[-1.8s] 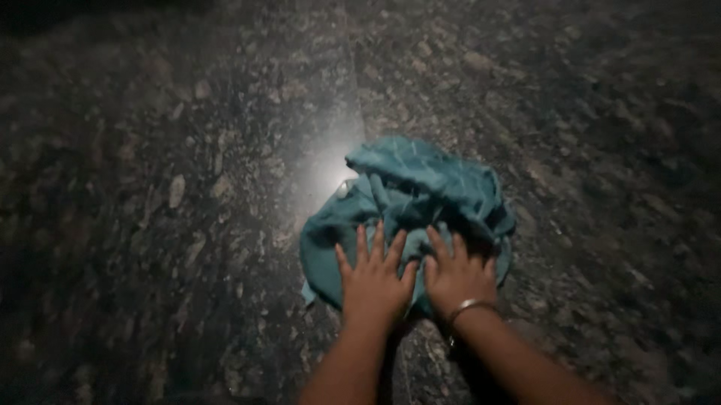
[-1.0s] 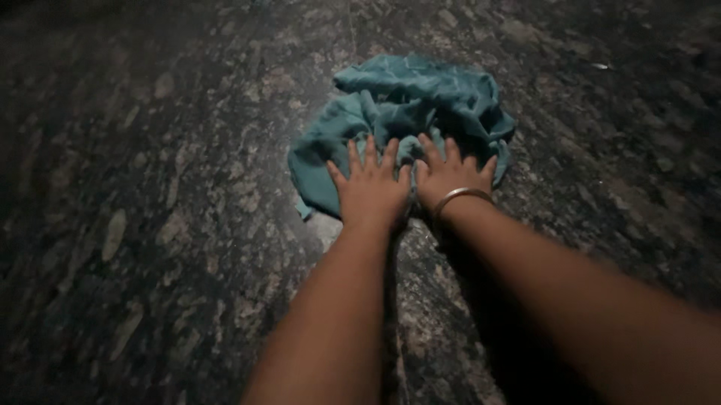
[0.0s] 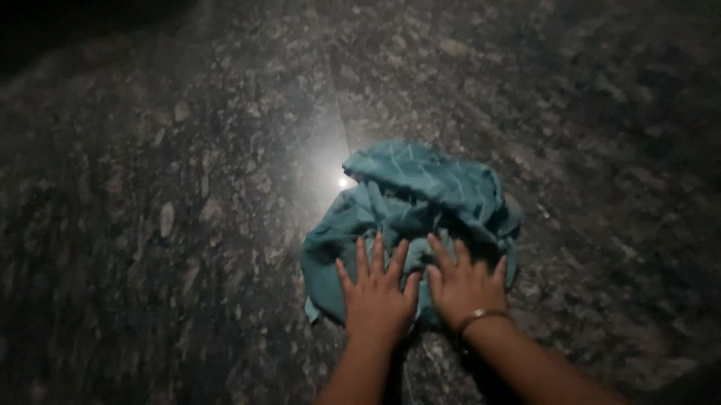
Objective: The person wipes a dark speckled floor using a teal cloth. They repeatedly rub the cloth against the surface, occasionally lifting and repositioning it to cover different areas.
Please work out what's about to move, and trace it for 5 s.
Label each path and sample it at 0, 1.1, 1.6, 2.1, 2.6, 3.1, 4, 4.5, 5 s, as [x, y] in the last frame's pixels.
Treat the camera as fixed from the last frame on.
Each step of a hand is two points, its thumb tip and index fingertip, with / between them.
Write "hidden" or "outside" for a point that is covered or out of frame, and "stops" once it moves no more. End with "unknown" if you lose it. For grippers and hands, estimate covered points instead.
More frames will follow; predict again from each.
teal cloth: [410, 225] [419, 141] [430, 157] [436, 257] [443, 277] [438, 246] [434, 136] [394, 281] [401, 268]
left hand: [420, 279]/[405, 245] [424, 158]/[413, 136] [434, 193]/[420, 166] [438, 314]/[426, 271] [445, 332]/[432, 288] [444, 295]/[428, 256] [430, 175]/[418, 147] [398, 343]/[383, 302] [408, 325]/[389, 284]
right hand: [434, 273]/[437, 238] [438, 153]/[439, 132] [450, 188]/[452, 161] [460, 306]/[467, 267] [470, 328]/[476, 284] [465, 283]/[465, 245] [445, 168]/[451, 140] [424, 337]/[428, 289] [429, 318]/[433, 276]

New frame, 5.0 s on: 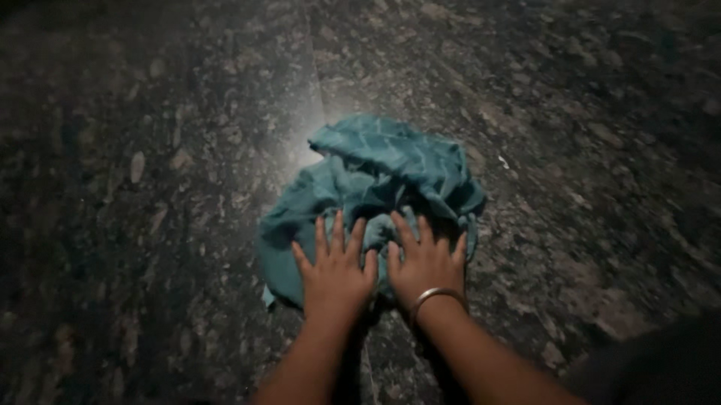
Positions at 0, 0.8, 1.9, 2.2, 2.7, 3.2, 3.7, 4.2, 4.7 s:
teal cloth: [372, 202] [377, 96] [408, 209] [479, 184] [648, 31] [658, 102] [568, 116] [573, 76] [599, 105]
left hand: [374, 251]/[361, 216] [375, 125]/[363, 105] [388, 232]/[378, 228] [452, 88]/[431, 77] outside outside/[473, 6] [561, 26]/[561, 92] [549, 59]/[539, 27] [539, 93]/[478, 72]
right hand: [394, 246]/[401, 213] [390, 122]/[396, 101] [434, 228]/[432, 218] [548, 116]/[530, 114] [600, 62]/[564, 49] outside/[661, 57] [599, 84]/[566, 104] [666, 20]/[568, 57] [651, 61]/[606, 92]

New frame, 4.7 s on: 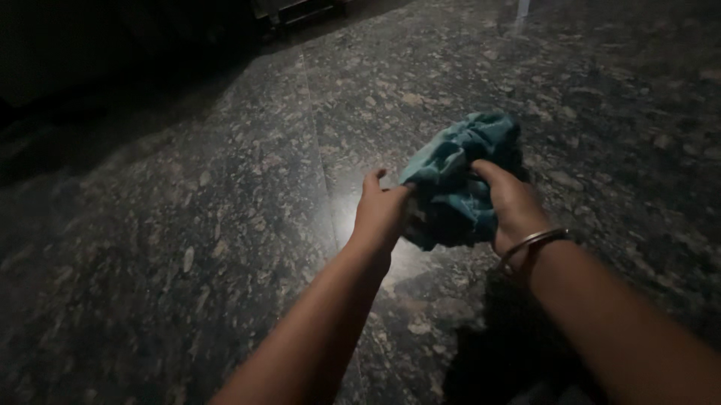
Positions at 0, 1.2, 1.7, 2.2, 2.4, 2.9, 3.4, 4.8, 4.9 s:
teal cloth: [460, 182] [417, 285] [373, 211] [344, 276] [454, 243] [438, 217] [284, 246] [266, 283] [314, 272]
left hand: [411, 185]/[386, 171] [439, 277]/[408, 249] [383, 213]/[365, 192] [346, 272]/[322, 271] [465, 245]/[437, 215] [443, 215]/[430, 185] [297, 245]/[275, 252] [300, 279]/[281, 276] [335, 272]/[312, 262]
right hand: [475, 156]/[471, 170] [416, 213]/[437, 204] [415, 214]/[430, 203] [487, 181]/[493, 179] [496, 186]/[513, 183] [498, 181]/[512, 172] [482, 177]/[497, 166] [472, 206]/[487, 190] [471, 208]/[486, 191]

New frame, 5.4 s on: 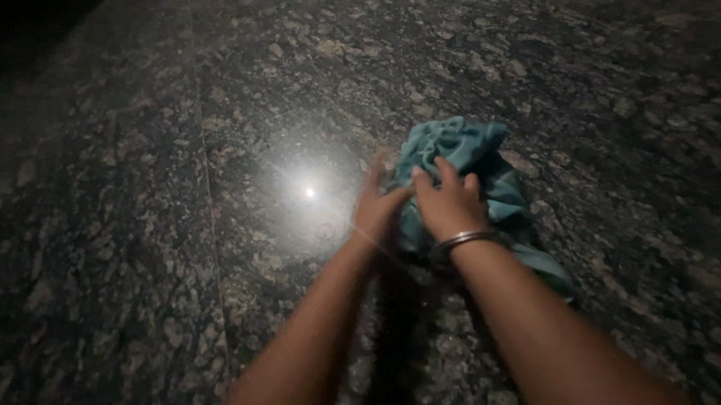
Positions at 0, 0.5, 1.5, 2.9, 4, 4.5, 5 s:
teal cloth: [467, 191] [329, 229] [498, 142] [480, 167] [303, 138] [413, 185] [384, 246]
left hand: [405, 186]/[383, 148] [191, 278]/[165, 268] [196, 272]/[170, 263] [187, 273]/[161, 261] [201, 269]/[177, 258] [195, 269]/[173, 257] outside/[45, 250]
right hand: [412, 175]/[439, 160] [301, 267]/[309, 232] [476, 180]/[495, 156] [451, 198]/[469, 173] [283, 165]/[288, 137] [389, 208]/[400, 180] [375, 232]/[367, 210]

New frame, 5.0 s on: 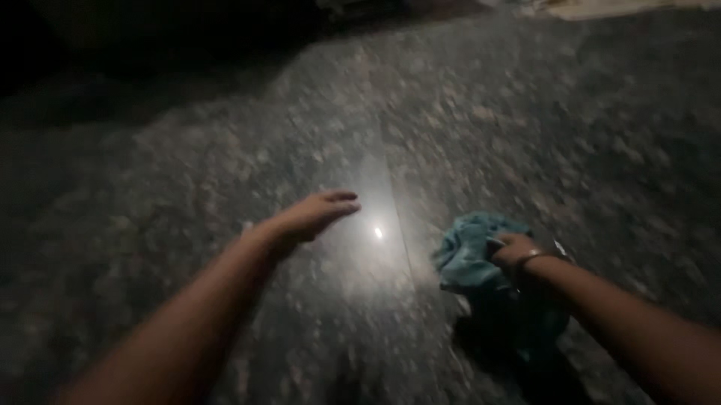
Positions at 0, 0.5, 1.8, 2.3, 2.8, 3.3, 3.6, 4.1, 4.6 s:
teal cloth: [496, 270] [457, 247] [425, 254] [413, 213] [413, 201] [416, 252] [421, 272] [420, 238] [417, 189]
left hand: [356, 207]/[350, 199] [370, 37]/[314, 40] [443, 275]/[429, 257] [425, 221]/[417, 208] [427, 208]/[418, 194] [418, 264]/[406, 246] [417, 292]/[403, 271] [416, 250]/[403, 234] [415, 200]/[407, 186]
right hand: [493, 256]/[486, 241] [491, 247]/[488, 243] [444, 278]/[443, 251] [429, 224]/[430, 205] [430, 212]/[432, 194] [438, 277]/[442, 251] [443, 295]/[447, 267] [439, 253]/[443, 231] [435, 200]/[438, 183]

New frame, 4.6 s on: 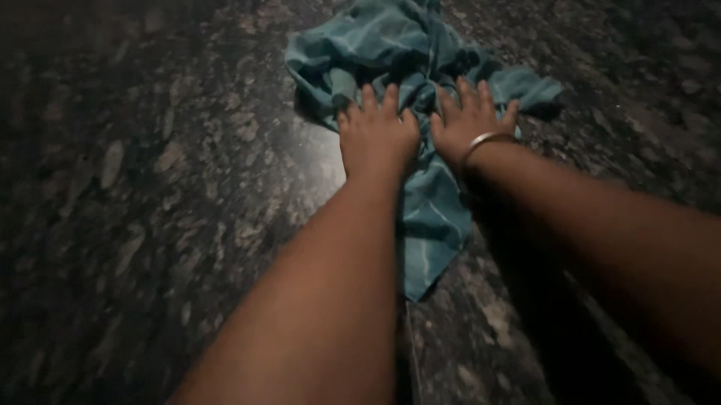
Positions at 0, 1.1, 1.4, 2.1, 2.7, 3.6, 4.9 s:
teal cloth: [408, 92] [429, 299] outside [582, 188] outside [389, 159] [418, 166]
left hand: [404, 113]/[389, 85] [374, 232]/[361, 222] unknown
right hand: [437, 116]/[444, 84] [508, 226]/[505, 193] unknown

